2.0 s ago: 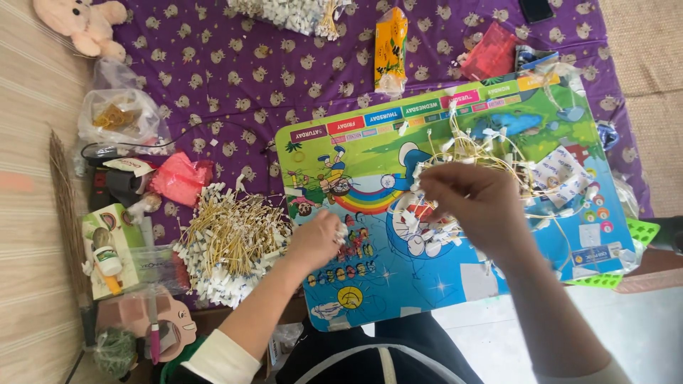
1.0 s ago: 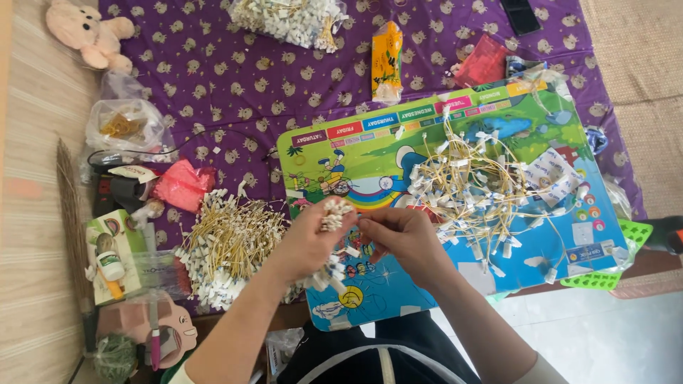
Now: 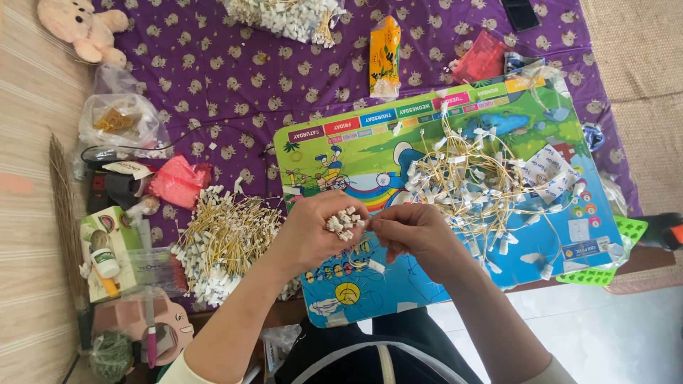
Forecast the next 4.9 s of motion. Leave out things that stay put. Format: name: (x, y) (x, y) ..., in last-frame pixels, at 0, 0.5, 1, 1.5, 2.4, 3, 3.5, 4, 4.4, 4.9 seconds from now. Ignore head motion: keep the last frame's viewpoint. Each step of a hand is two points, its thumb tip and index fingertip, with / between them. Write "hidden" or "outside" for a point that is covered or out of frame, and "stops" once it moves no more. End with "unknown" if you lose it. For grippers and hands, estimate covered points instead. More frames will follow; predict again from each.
bundle of yellow wires with white connectors: (343, 224) (347, 231) (351, 242) (350, 246) (340, 236) (296, 217) (329, 208) (348, 214) (352, 241) (354, 245)
yellow wire with white connectors: (368, 239) (371, 232) (369, 250) (375, 252) (376, 250) (333, 217) hidden hidden hidden hidden
yellow wire with white connectors: hidden hidden hidden hidden hidden (486, 186) (491, 178) (361, 227) (378, 230) (381, 232)
left hand: (362, 223)/(371, 215) (368, 231)/(376, 221) (360, 232)/(382, 223) (370, 235)/(381, 225) (368, 237)/(379, 227) (321, 222)/(332, 222) (319, 214)/(321, 215) (376, 210)/(375, 210) (378, 237)/(384, 226) (373, 239)/(386, 228)
right hand: (372, 227)/(366, 227) (378, 226)/(369, 224) (382, 226)/(376, 232) (385, 226)/(378, 235) (383, 233)/(378, 239) (480, 186)/(483, 178) (500, 178)/(496, 179) (380, 212)/(370, 212) (385, 225)/(373, 227) (390, 227)/(372, 228)

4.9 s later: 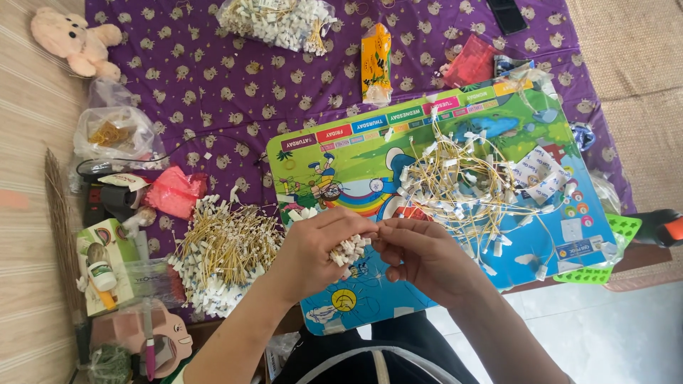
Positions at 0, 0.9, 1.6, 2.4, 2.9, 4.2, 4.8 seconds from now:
bundle of yellow wires with white connectors: (348, 250) (347, 258) (293, 220) (353, 234) (358, 228) (354, 262) (350, 247)
yellow wire with white connectors: hidden hidden (507, 201) (469, 193) (376, 229) (386, 247) (383, 247)
left hand: (366, 243)/(379, 231) (373, 248)/(384, 234) (323, 220)/(337, 218) (342, 230)/(346, 233) (375, 220)/(375, 216) (370, 242)/(395, 234) (380, 248)/(389, 241)
right hand: (383, 231)/(366, 232) (384, 239)/(374, 245) (513, 201)/(509, 194) (478, 190)/(472, 184) (380, 222)/(370, 226) (389, 239)/(380, 240) (391, 248)/(384, 251)

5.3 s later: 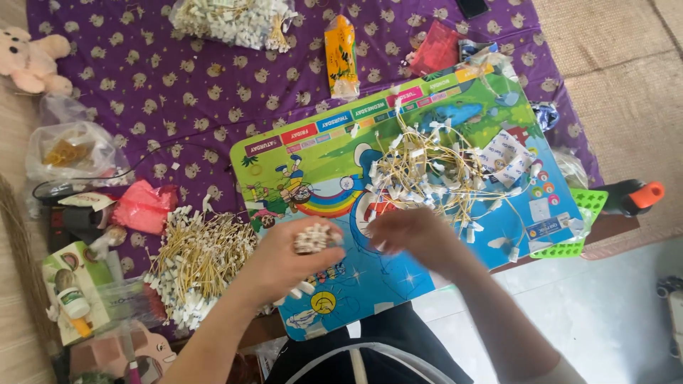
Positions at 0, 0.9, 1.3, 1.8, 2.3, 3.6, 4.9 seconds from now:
bundle of yellow wires with white connectors: (312, 240) (323, 228) (321, 224) (315, 242) (318, 255) (305, 242) (333, 230)
yellow wire with white connectors: hidden (489, 183) (424, 200) (346, 235) (349, 245) hidden hidden
left hand: (341, 259)/(343, 242) (319, 235)/(319, 233) (329, 234)/(318, 226) (337, 228)/(348, 222) (342, 246)/(349, 226) (336, 248)/(339, 242) (332, 241)/(328, 230)
right hand: (380, 235)/(368, 231) (500, 178)/(499, 173) (435, 200)/(426, 192) (351, 226)/(347, 229) (361, 238)/(348, 235) (439, 209)/(434, 205) (461, 193)/(463, 194)

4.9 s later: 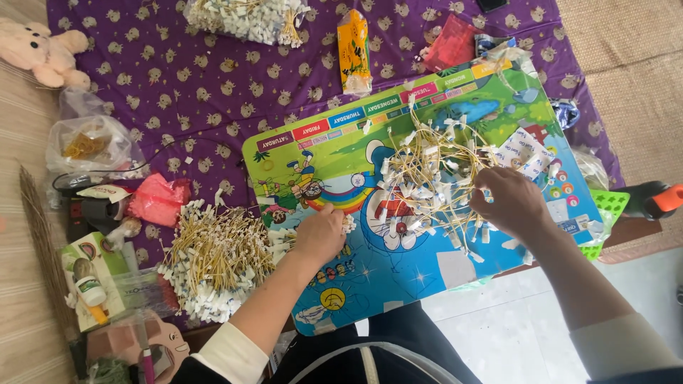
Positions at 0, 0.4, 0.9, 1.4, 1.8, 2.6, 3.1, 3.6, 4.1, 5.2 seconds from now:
bundle of yellow wires with white connectors: (344, 224) (329, 218) (323, 207) (324, 230) (320, 229) (325, 241) (330, 250) (320, 250) (297, 232) (344, 224)
yellow wire with white connectors: (476, 196) (452, 195) (369, 220) (353, 230) (356, 229) (356, 235) (358, 244) (355, 247) hidden hidden
yellow wire with white connectors: hidden hidden hidden hidden hidden hidden hidden hidden (456, 229) (369, 223)
left hand: (343, 234)/(339, 223) (328, 228)/(329, 219) (341, 210)/(328, 198) (347, 224)/(358, 214) (356, 233)/(358, 221) (352, 229)/(357, 215) (348, 250)/(356, 226) (343, 248)/(359, 229) (327, 241)/(331, 228) (363, 220)/(373, 215)
right hand: (476, 189)/(477, 190) (463, 189)/(456, 178) (378, 214)/(372, 212) (358, 218)/(352, 221) (361, 220)/(351, 223) (363, 223)/(354, 225) (364, 235)/(356, 236) (362, 237)/(352, 240) (465, 231)/(459, 216) (373, 228)/(368, 225)

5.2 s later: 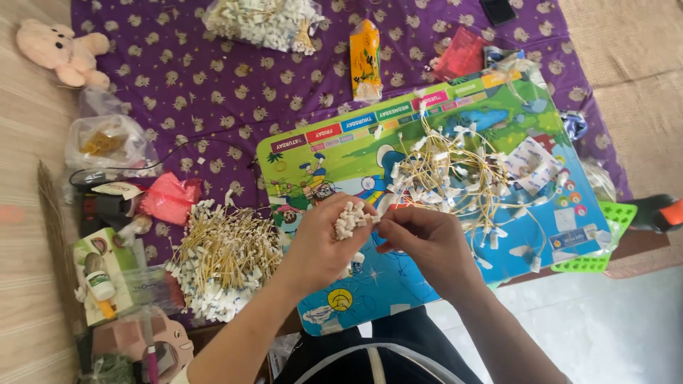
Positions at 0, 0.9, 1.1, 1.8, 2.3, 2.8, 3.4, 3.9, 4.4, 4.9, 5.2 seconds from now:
bundle of yellow wires with white connectors: (350, 221) (351, 255) (351, 260) (350, 225) (288, 208) (352, 234) (343, 223) (337, 238) (344, 254) (335, 231) (336, 218)
yellow wire with white connectors: (375, 222) (378, 255) (381, 256) (378, 231) hidden hidden hidden hidden hidden hidden hidden
yellow wire with white connectors: hidden hidden hidden hidden (423, 155) (428, 157) (366, 220) (363, 241) (370, 253) (363, 239) hidden
left hand: (369, 217)/(378, 213) (369, 258)/(384, 233) (364, 251)/(386, 234) (369, 244)/(371, 235) (307, 214)/(301, 205) (353, 241)/(350, 234) (356, 217)/(363, 202) (361, 229)/(372, 217) (355, 249)/(376, 228) (356, 245)/(368, 231) (349, 233)/(357, 219)
right hand: (379, 226)/(373, 224) (383, 241)/(376, 243) (383, 240)/(377, 244) (376, 242)/(374, 248) (415, 160)/(417, 159) (437, 147)/(437, 146) (367, 218)/(356, 211) (376, 230)/(361, 228) (379, 237)/(370, 241) (374, 236)/(365, 239) (378, 200)/(372, 205)

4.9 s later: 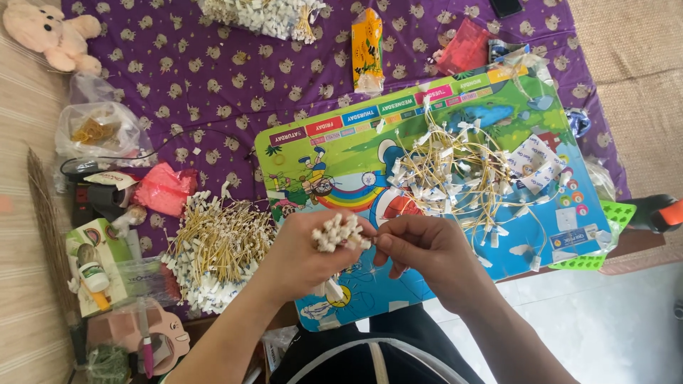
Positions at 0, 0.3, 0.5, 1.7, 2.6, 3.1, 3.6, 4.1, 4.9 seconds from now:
bundle of yellow wires with white connectors: (338, 234) (338, 218) (302, 205) (347, 202) (362, 229) (366, 255) (357, 249) stops
yellow wire with white connectors: hidden hidden hidden (443, 181) (392, 230) (392, 252) (385, 251) stops
left hand: (360, 248)/(372, 234) (352, 234)/(360, 219) (314, 214)/(317, 206) (371, 208)/(374, 209) (388, 230)/(394, 225) (361, 257)/(392, 229) (369, 254)/(393, 224) (373, 249)/(392, 227) (377, 250)/(393, 228)
right hand: (379, 239)/(369, 241) (382, 200)/(375, 204) (397, 136)/(401, 131) (461, 179)/(452, 175) (403, 231)/(397, 219) (401, 237)/(391, 235) (402, 233)/(390, 237) (400, 233)/(388, 237) (395, 234)/(385, 238)

